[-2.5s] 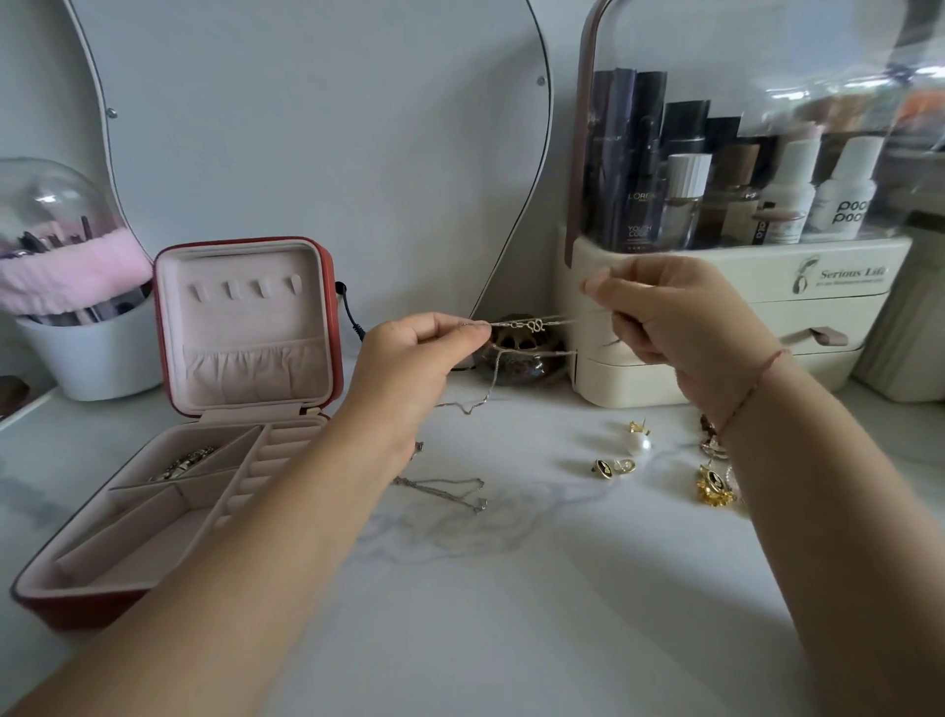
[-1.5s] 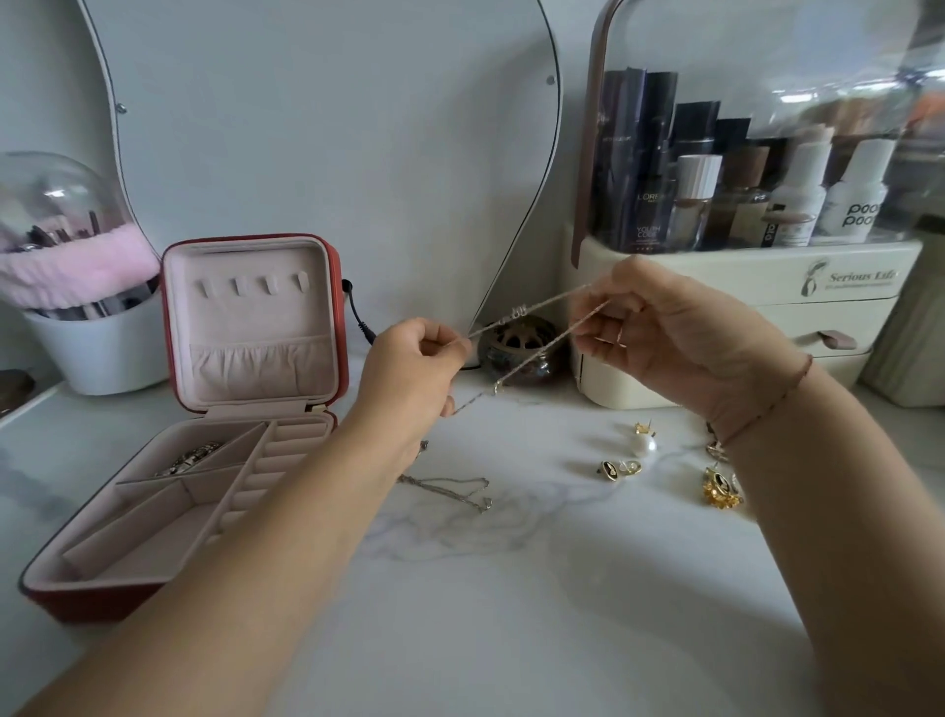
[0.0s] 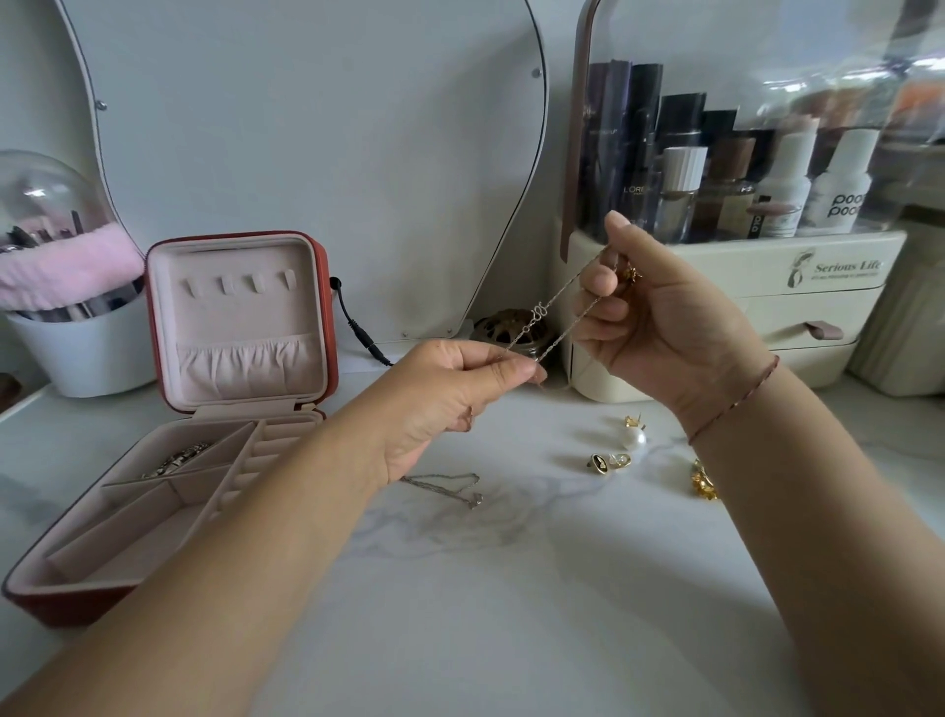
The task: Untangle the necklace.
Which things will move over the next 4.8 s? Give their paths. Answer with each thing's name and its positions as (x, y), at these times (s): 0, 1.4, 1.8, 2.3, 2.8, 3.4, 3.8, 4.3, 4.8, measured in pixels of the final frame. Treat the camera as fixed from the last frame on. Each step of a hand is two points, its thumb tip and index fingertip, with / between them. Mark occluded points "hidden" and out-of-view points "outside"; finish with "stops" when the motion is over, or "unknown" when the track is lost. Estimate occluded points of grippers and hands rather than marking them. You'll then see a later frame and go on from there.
gold chain necklace with bead pendant: (569, 328) (532, 380) (528, 415) (493, 420) (496, 430) (495, 421) (506, 408) (501, 386) (533, 394)
silver chain necklace with pendant: (539, 312) (525, 390) (531, 423) (498, 431) (526, 433) (524, 429) (523, 413) (519, 415) (511, 413)
left hand: (534, 366)/(542, 381) (500, 420)/(538, 414) (509, 366)/(548, 374) (531, 353)/(533, 366) (521, 366)/(529, 379) (512, 356)/(523, 359) (510, 350)/(520, 344) (525, 342)/(545, 325) (535, 335)/(527, 327)
right hand: (605, 218)/(624, 263) (530, 263)/(541, 331) (503, 309)/(515, 334) (521, 335)/(522, 346) (516, 373)/(529, 379) (537, 349)/(527, 345) (539, 324)/(514, 306) (538, 295)/(502, 282) (528, 306)/(495, 295)

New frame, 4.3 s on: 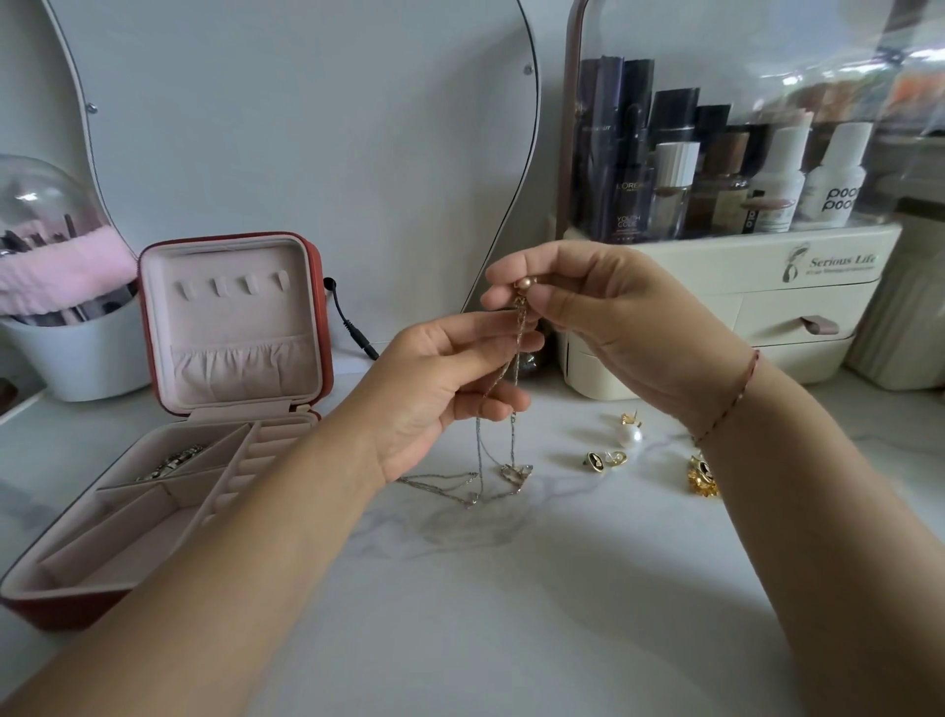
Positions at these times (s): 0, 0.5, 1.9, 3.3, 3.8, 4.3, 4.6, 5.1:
gold chain necklace with bead pendant: (495, 384) (526, 392) (495, 363) (514, 387) (519, 380) (530, 370) (556, 364) (544, 357)
silver chain necklace with pendant: (512, 414) (504, 411) (498, 415) (500, 431) (493, 431) (476, 407) (505, 386) (509, 386)
left hand: (518, 340)/(538, 323) (527, 332)/(519, 325) (478, 312)/(475, 310) (507, 329)/(515, 333) (477, 320)/(475, 331) (481, 312)/(468, 342) (531, 335)/(517, 365) (511, 337)/(528, 338)
right hand: (530, 292)/(494, 280) (520, 304)/(487, 294) (510, 324)/(501, 302) (518, 315)/(518, 317) (521, 324)/(517, 331) (543, 291)/(545, 297) (560, 252)/(557, 259) (552, 257)/(551, 262)

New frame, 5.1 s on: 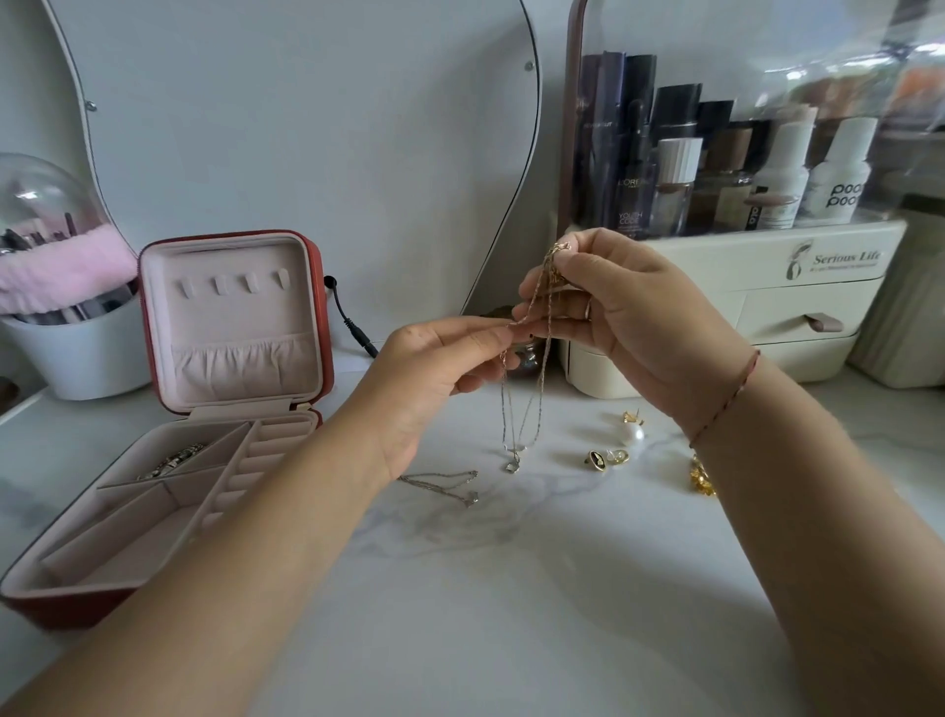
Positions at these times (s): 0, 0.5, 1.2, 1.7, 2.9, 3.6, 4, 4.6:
gold chain necklace with bead pendant: (545, 355) (566, 370) (537, 350) (532, 402) (512, 402) (502, 389) (512, 360) (534, 381)
silver chain necklace with pendant: (509, 384) (489, 378) (473, 381) (514, 409) (500, 410) (493, 400) (484, 368) (530, 374)
left hand: (512, 335)/(529, 336) (477, 303)/(509, 315) (447, 332)/(419, 354) (507, 335)/(529, 348) (508, 333)/(503, 331) (483, 323)/(492, 330) (484, 304)/(465, 332) (514, 327)/(537, 313)
right hand: (553, 255)/(552, 259) (545, 281)/(545, 288) (543, 267)/(542, 258) (518, 282)/(503, 287) (503, 329)/(503, 333) (521, 310)/(518, 317) (552, 271)/(554, 275) (530, 268)/(517, 276)

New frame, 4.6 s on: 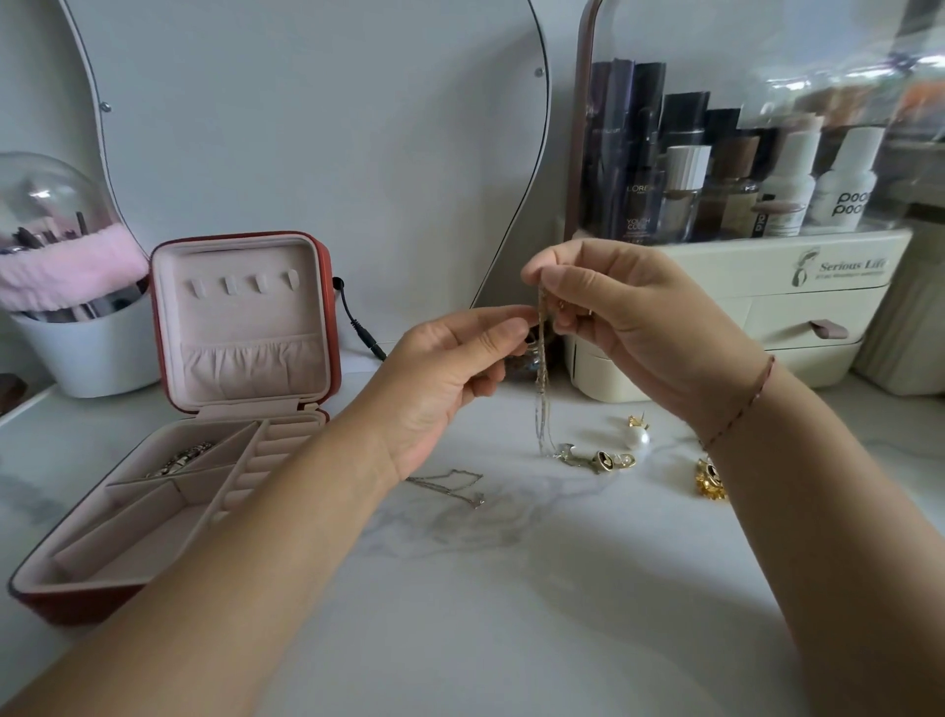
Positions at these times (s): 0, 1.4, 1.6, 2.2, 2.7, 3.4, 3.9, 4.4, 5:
gold chain necklace with bead pendant: (543, 384) (524, 332) (542, 341) (524, 343) (533, 413) (500, 421) (522, 404) (524, 333) (531, 330)
silver chain necklace with pendant: (539, 377) (486, 285) (497, 279) (499, 339) (527, 420) (495, 436) (496, 404) (508, 418) (500, 325)
left hand: (524, 330)/(547, 317) (438, 279)/(425, 322) (398, 278)/(390, 319) (428, 302)/(422, 338) (516, 380)/(524, 426) (524, 343)/(534, 345) (485, 294)/(480, 335) (476, 318)/(458, 361) (416, 325)/(413, 358)
right hand: (541, 273)/(528, 280) (591, 257)/(593, 264) (603, 256)/(605, 259) (596, 225)/(581, 252) (532, 296)/(534, 310) (514, 305)/(522, 328) (527, 316)/(529, 326) (638, 197)/(629, 234) (672, 172)/(666, 206)

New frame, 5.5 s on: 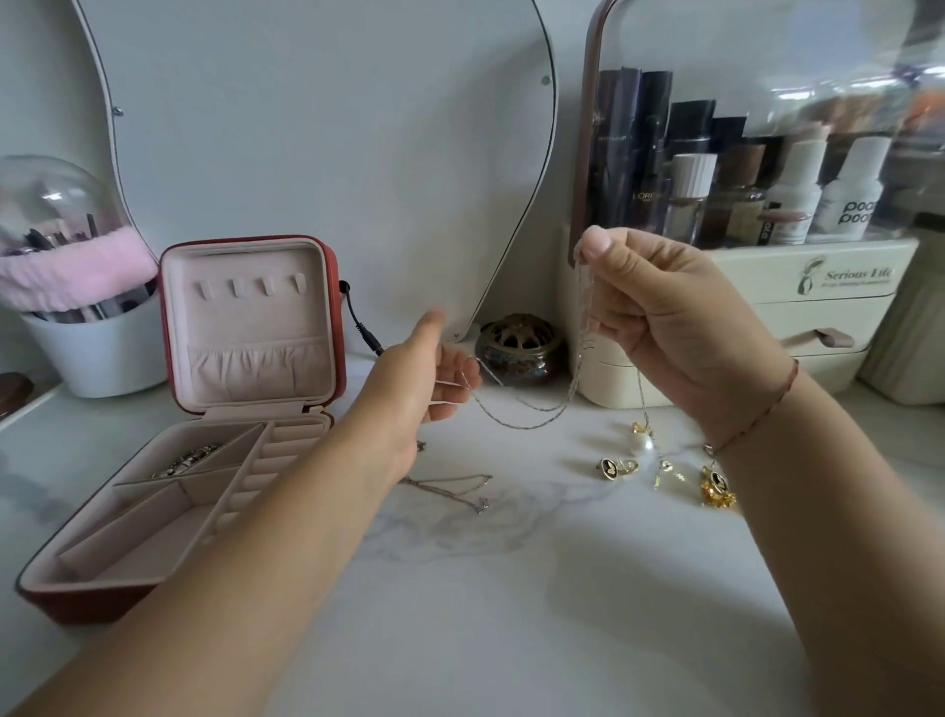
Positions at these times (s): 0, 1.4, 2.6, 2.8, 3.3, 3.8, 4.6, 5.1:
gold chain necklace with bead pendant: (641, 392) (550, 440) (621, 509) (635, 500) (623, 487) (609, 478) (642, 514) (680, 527)
silver chain necklace with pendant: (524, 417) (525, 473) (525, 473) (525, 473) (544, 463) (485, 449) hidden hidden
left hand: (435, 308)/(471, 367) (508, 383)/(502, 397) (517, 381)/(521, 385) (531, 376)/(528, 383) (504, 342)/(519, 405) (508, 335)/(493, 399) (569, 403)/(560, 409) (593, 399)/(582, 404)
right hand: (591, 239)/(590, 264) (556, 362)/(523, 340) (723, 627)/(703, 609) (727, 661)/(712, 627) (702, 624)/(723, 645) (692, 619)/(709, 626) (726, 660)/(705, 662) (763, 674)/(742, 679)

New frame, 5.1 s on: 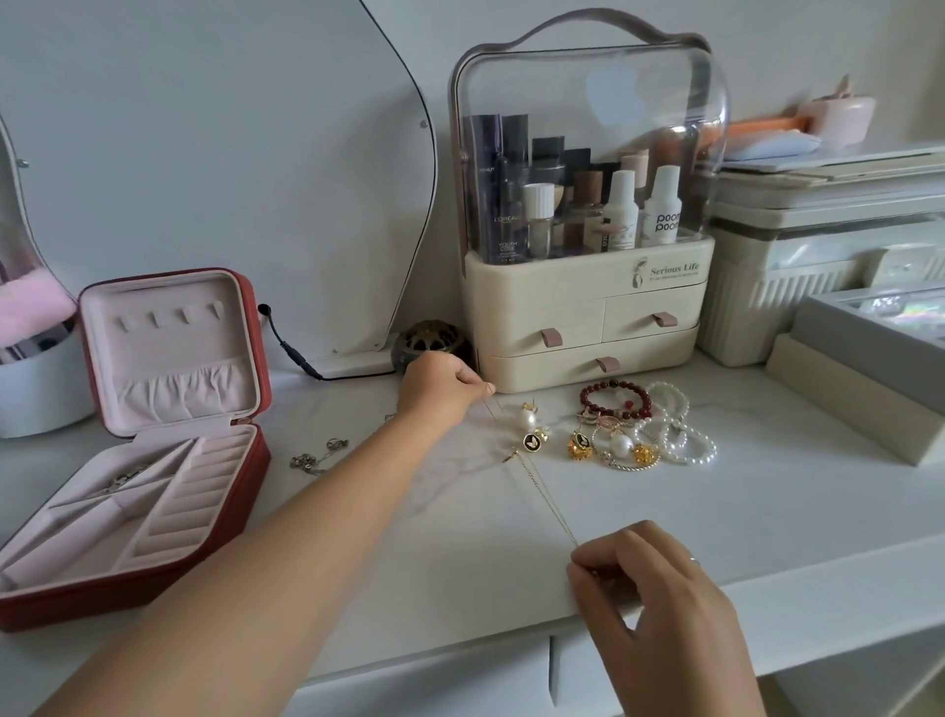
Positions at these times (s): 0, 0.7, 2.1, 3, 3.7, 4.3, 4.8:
gold chain necklace with bead pendant: (529, 472) (513, 475) (479, 479) stops
silver chain necklace with pendant: hidden (387, 422) (417, 439) (476, 487) (487, 493) (491, 466) (493, 456)
left hand: (492, 388)/(482, 392) (466, 384)/(475, 378) (382, 393)/(399, 408) (427, 381)/(411, 367) (415, 370)/(424, 353) (423, 395)/(434, 357) (413, 340)/(421, 340)
right hand: (582, 564)/(574, 573) (559, 544)/(557, 551) (432, 422)/(438, 423) (521, 587)/(539, 600) (532, 591)/(547, 603) (563, 545)/(575, 555) (558, 554)/(576, 563)

